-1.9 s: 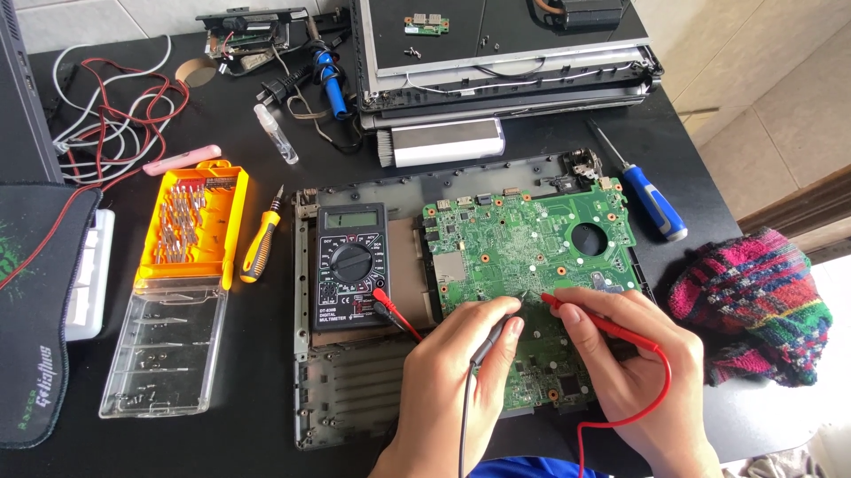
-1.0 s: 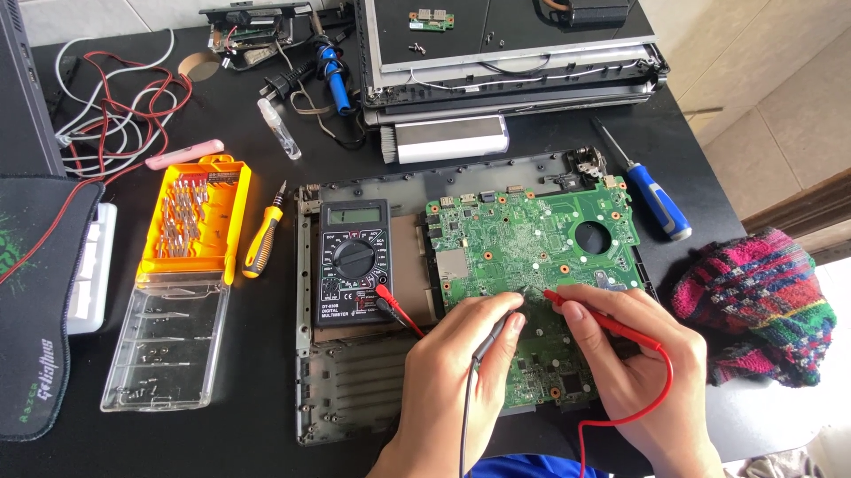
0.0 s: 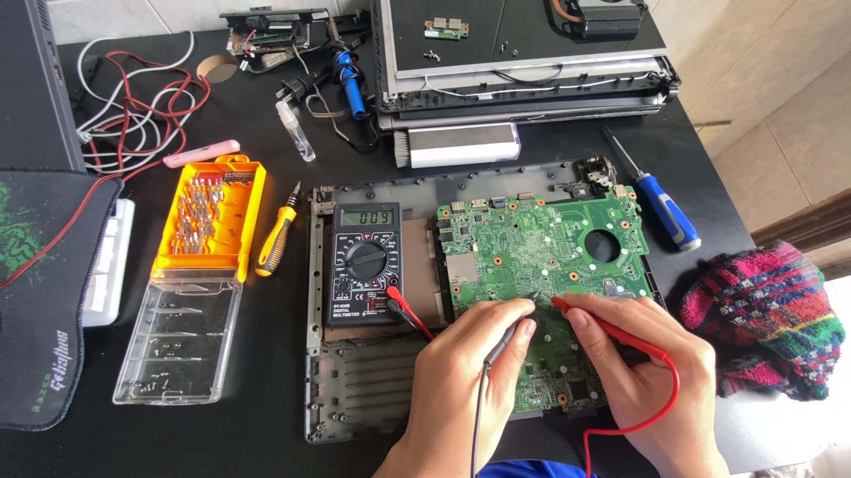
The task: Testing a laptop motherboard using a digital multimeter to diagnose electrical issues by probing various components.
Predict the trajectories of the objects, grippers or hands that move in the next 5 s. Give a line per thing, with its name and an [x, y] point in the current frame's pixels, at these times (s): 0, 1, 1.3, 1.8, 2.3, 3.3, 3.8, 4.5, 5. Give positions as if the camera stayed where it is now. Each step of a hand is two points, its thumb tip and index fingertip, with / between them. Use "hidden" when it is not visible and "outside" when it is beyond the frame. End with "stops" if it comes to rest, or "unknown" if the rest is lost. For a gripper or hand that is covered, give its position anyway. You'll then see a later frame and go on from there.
right hand: [574, 316]/[561, 303] [575, 314]/[564, 302] [574, 313]/[563, 301] [573, 314]/[563, 300] [573, 315]/[561, 299] [575, 318]/[556, 294] [580, 312]/[561, 290] [582, 313]/[561, 292] [595, 306]/[575, 292]

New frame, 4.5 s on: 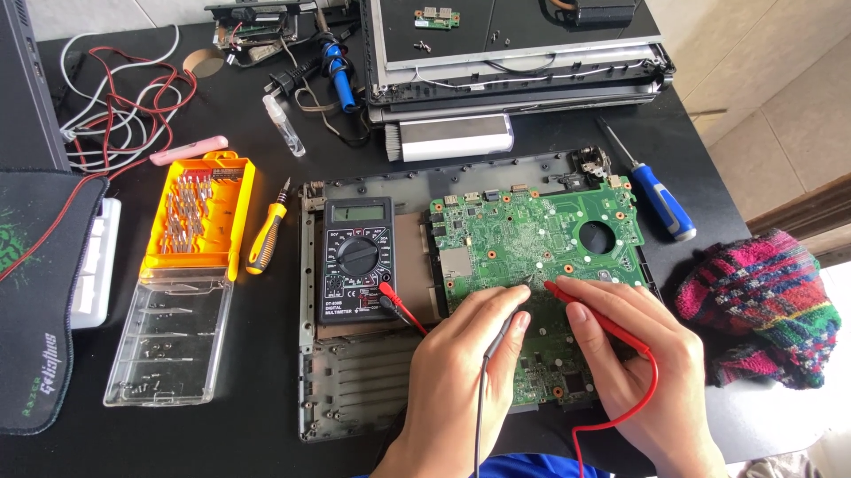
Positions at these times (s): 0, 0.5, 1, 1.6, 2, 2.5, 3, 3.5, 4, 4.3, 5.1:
red multimeter probe: [600, 319] [614, 319] [618, 321] [618, 321] [636, 320] [630, 320] stops
black multimeter probe: [499, 336] [501, 338] [508, 342] [508, 342] [512, 347] stops
left hand: [525, 319]/[528, 289] [529, 321]/[533, 292] [536, 324]/[539, 293] [535, 325]/[539, 295] [539, 328]/[545, 301] stops
right hand: [575, 307]/[555, 286] [588, 299]/[568, 285] [591, 299]/[569, 291] [594, 299]/[570, 293] [615, 298]/[585, 298] [609, 296]/[578, 297] [609, 297]/[579, 295] [609, 297]/[578, 295] [607, 297]/[579, 296] stops

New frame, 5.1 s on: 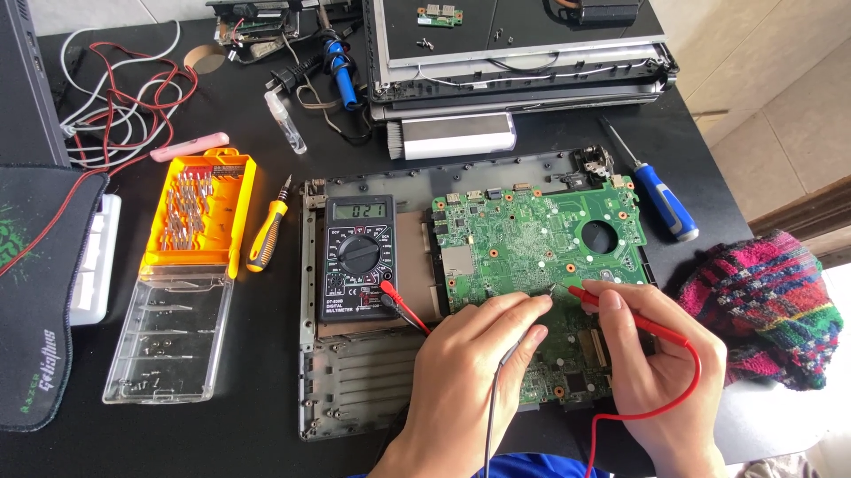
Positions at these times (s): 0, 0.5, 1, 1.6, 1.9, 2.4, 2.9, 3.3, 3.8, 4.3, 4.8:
black multimeter probe: [512, 349] [512, 349] [512, 350] [509, 361] [519, 356] [525, 357] [524, 360] stops
left hand: [543, 327]/[549, 300] [541, 327]/[548, 300] [543, 328]/[551, 300] [543, 332]/[550, 304] [548, 339]/[552, 303] [547, 342]/[554, 306] [547, 338]/[553, 304] [548, 339]/[557, 306] stops

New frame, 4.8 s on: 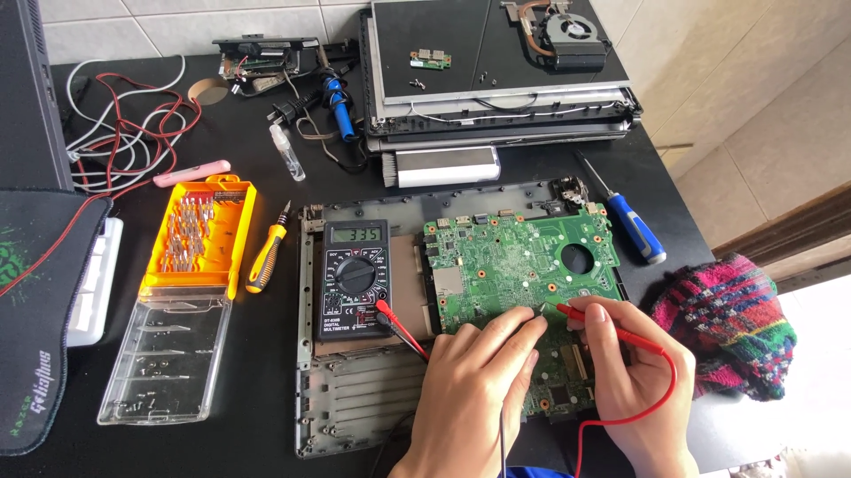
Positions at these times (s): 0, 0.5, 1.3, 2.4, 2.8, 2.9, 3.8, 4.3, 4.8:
red multimeter probe: [613, 329] [608, 335] [604, 342] [607, 347] [601, 352] stops
black multimeter probe: [513, 373] [512, 375] [512, 384] [507, 391] [505, 387] stops
left hand: [534, 353]/[545, 321] [536, 355]/[544, 318] [536, 359]/[537, 322] [529, 360]/[534, 330] [525, 358]/[529, 333] [526, 359]/[529, 332] [526, 358]/[530, 338] stops
right hand: [595, 307]/[569, 311] [579, 311]/[569, 310] [570, 316]/[566, 318] [569, 321]/[575, 328] [565, 326]/[569, 335] stops

